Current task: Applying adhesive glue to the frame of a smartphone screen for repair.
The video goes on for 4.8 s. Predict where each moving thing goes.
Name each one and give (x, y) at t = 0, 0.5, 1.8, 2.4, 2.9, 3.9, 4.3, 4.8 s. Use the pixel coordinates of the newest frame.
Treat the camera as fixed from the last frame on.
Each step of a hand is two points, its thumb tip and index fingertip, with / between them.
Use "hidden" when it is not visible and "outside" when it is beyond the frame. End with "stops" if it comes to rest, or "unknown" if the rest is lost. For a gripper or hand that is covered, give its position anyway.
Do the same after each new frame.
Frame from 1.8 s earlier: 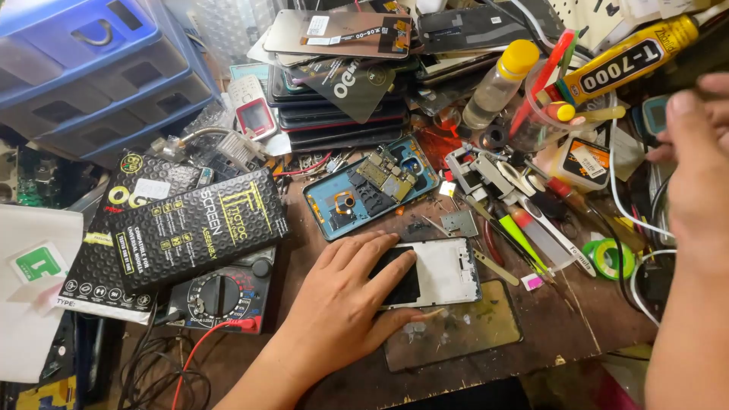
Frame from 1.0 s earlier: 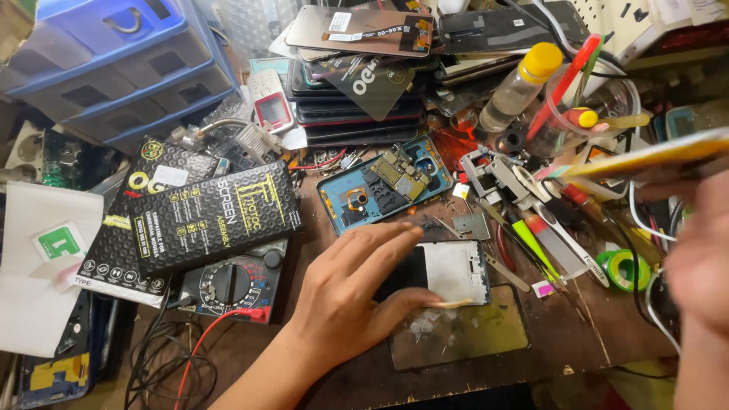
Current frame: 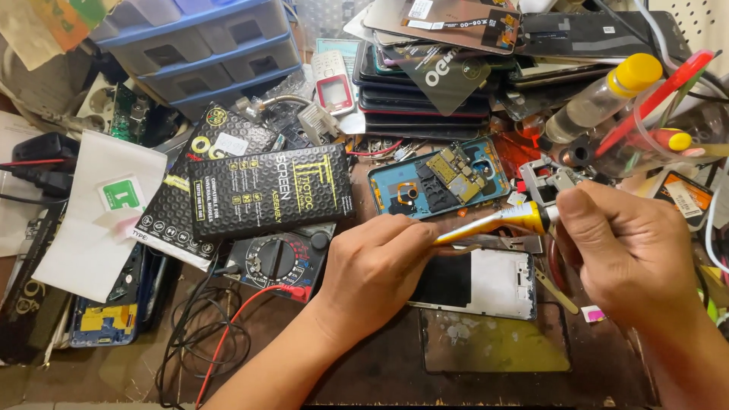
yellow T-7000 glue tube: (492, 224) (486, 230) (470, 225) (460, 215) (542, 206) (505, 226) (505, 224) (490, 233)
left hand: (428, 235)/(441, 234) (461, 250)/(441, 238) (445, 239)/(444, 236) (435, 236)/(426, 253) (468, 265)/(478, 232) (465, 278)/(436, 193) (431, 322)/(403, 240) (436, 316)/(410, 246)
right hand: (566, 194)/(605, 255) (545, 193)/(589, 247) (541, 217)/(548, 198) (509, 216)/(526, 186) (521, 237)/(484, 217) (502, 250)/(491, 219) (512, 236)/(496, 214) (542, 229)/(500, 218)

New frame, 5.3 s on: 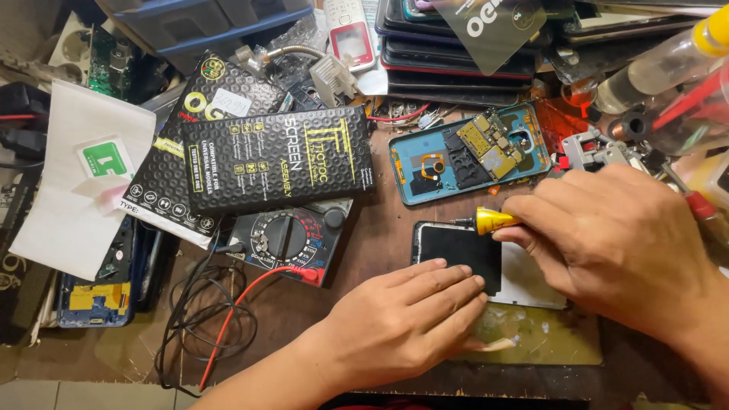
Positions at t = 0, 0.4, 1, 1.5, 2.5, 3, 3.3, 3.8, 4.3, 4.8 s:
yellow T-7000 glue tube: (499, 221) (455, 214) (526, 225) (556, 248) (549, 233) (548, 256) (551, 251) (555, 244) (564, 235) (559, 240)
black and white phone frame: (492, 265) (492, 265) (492, 267) (493, 280) (489, 296) (489, 294) (484, 297) (473, 299) (483, 301) (487, 311)
left hand: (482, 337)/(482, 302) (480, 331)/(483, 293) (467, 312)/(475, 300) (470, 323)/(480, 312) (479, 369)/(477, 303) (480, 369)/(476, 297) (472, 379)/(475, 300) outside/(502, 321) outside/(500, 333) (478, 409)/(508, 344)
right hand: (501, 232)/(518, 213) (465, 210)/(495, 218) (516, 243)/(499, 207) (549, 278)/(542, 235) (525, 238)/(525, 218) (504, 274)/(547, 246) (511, 269)/(545, 258) (510, 263)/(534, 268) (515, 259)/(534, 261) (515, 266)/(533, 268)

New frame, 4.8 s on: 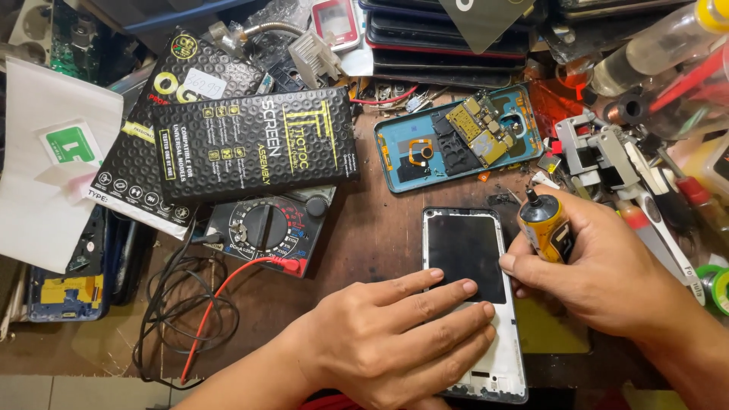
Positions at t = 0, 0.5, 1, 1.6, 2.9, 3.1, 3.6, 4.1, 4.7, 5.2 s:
yellow T-7000 glue tube: (548, 229) (546, 234) (553, 201) (510, 208) (475, 222) (472, 222) (474, 223) (478, 224) (484, 224) (487, 224)
left hand: (456, 406)/(491, 337) (454, 342)/(488, 311) (455, 344)/(480, 308) (457, 339)/(473, 300) (464, 335)/(480, 304) stops
right hand: (503, 255)/(521, 257) (491, 261)/(525, 259) (544, 221)/(546, 198) (520, 212)/(522, 197) (497, 224)/(492, 210) (492, 222)/(492, 212) (493, 223)/(493, 210) (502, 229)/(495, 213) (511, 231)/(502, 214) (517, 232)/(507, 215)

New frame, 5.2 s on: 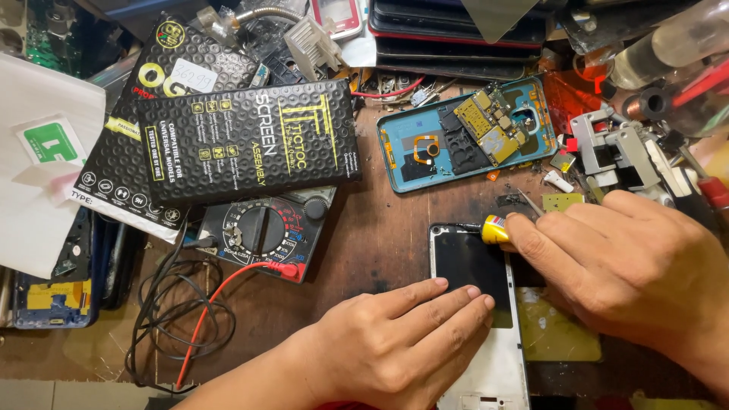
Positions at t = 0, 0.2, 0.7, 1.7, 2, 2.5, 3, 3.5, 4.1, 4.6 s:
yellow T-7000 glue tube: (496, 230) (496, 230) (501, 231) (512, 230) (514, 230) (520, 231) (513, 230) (517, 231) (521, 231) (523, 232)
right hand: (529, 240)/(517, 221) (526, 236)/(520, 222) (525, 235)/(525, 224) (528, 236)/(536, 224) (532, 237)/(538, 225) (542, 241)/(545, 225) (527, 238)/(537, 221) (530, 240)/(542, 224) (545, 238)/(547, 226) (544, 239)/(549, 225)

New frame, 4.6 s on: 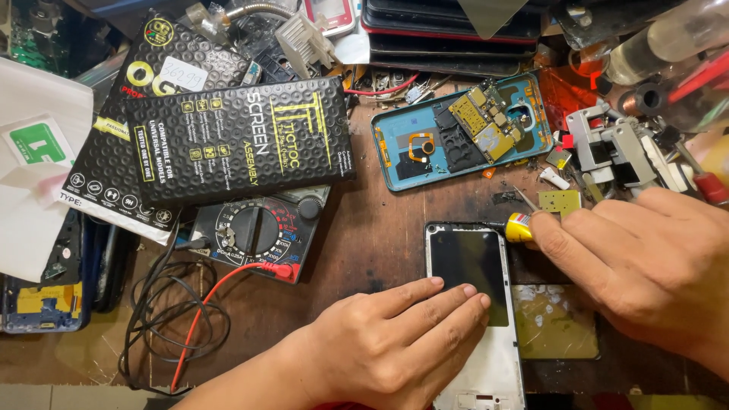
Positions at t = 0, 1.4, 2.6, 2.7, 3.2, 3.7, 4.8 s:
yellow T-7000 glue tube: (519, 229) (542, 247) (526, 227) (507, 221) (472, 213) (468, 214) (469, 220)
black and white phone frame: (474, 321) (474, 326) (508, 281) (508, 280) (498, 272) stops
left hand: (463, 354)/(483, 315) (468, 354)/(485, 318) (580, 369)/(537, 282) (559, 375)/(528, 302) (508, 332)/(512, 293) (524, 336)/(514, 291) (529, 346)/(510, 290)
right hand: (540, 237)/(546, 222) (550, 266)/(569, 239) (549, 237)/(538, 218) (526, 227)/(532, 213) (497, 212)/(495, 203) (488, 212)/(494, 205) (479, 220)/(505, 228)

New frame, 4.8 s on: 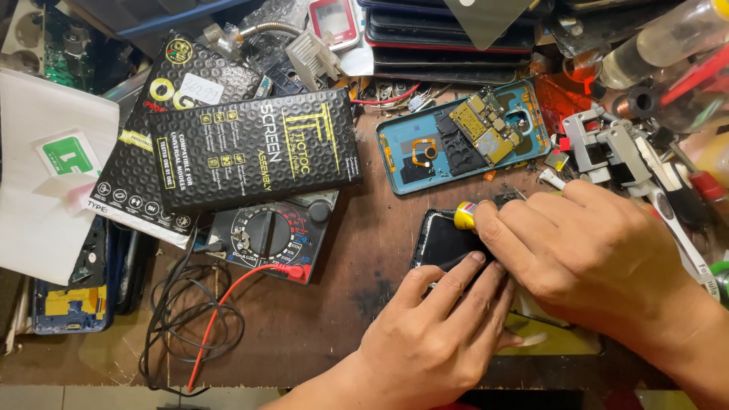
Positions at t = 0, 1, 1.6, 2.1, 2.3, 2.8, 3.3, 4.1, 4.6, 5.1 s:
yellow T-7000 glue tube: (467, 216) (491, 224) (515, 231) (538, 237) (547, 239) (567, 246) (587, 252) (616, 259) (624, 263) (698, 267)
black and white phone frame: (493, 269) (494, 269) (502, 269) (506, 267) (506, 268) (507, 266) (508, 266) (509, 267) (510, 268) (520, 272)
left hand: (527, 334)/(508, 283) (528, 335)/(513, 281) (537, 339)/(514, 281) (534, 334)/(516, 283) (536, 334)/(517, 283) (536, 330)/(518, 285) (536, 331)/(518, 285) (534, 331)/(518, 283) (538, 329)/(520, 284) (500, 343)/(457, 227)
right hand: (476, 216)/(502, 224) (501, 234)/(516, 221) (540, 242)/(539, 226) (565, 246)/(557, 230) (562, 254)/(562, 232) (595, 261)/(585, 241) (618, 265)/(601, 246) (646, 274)/(640, 257) (674, 281)/(645, 262) (653, 298)/(694, 246)

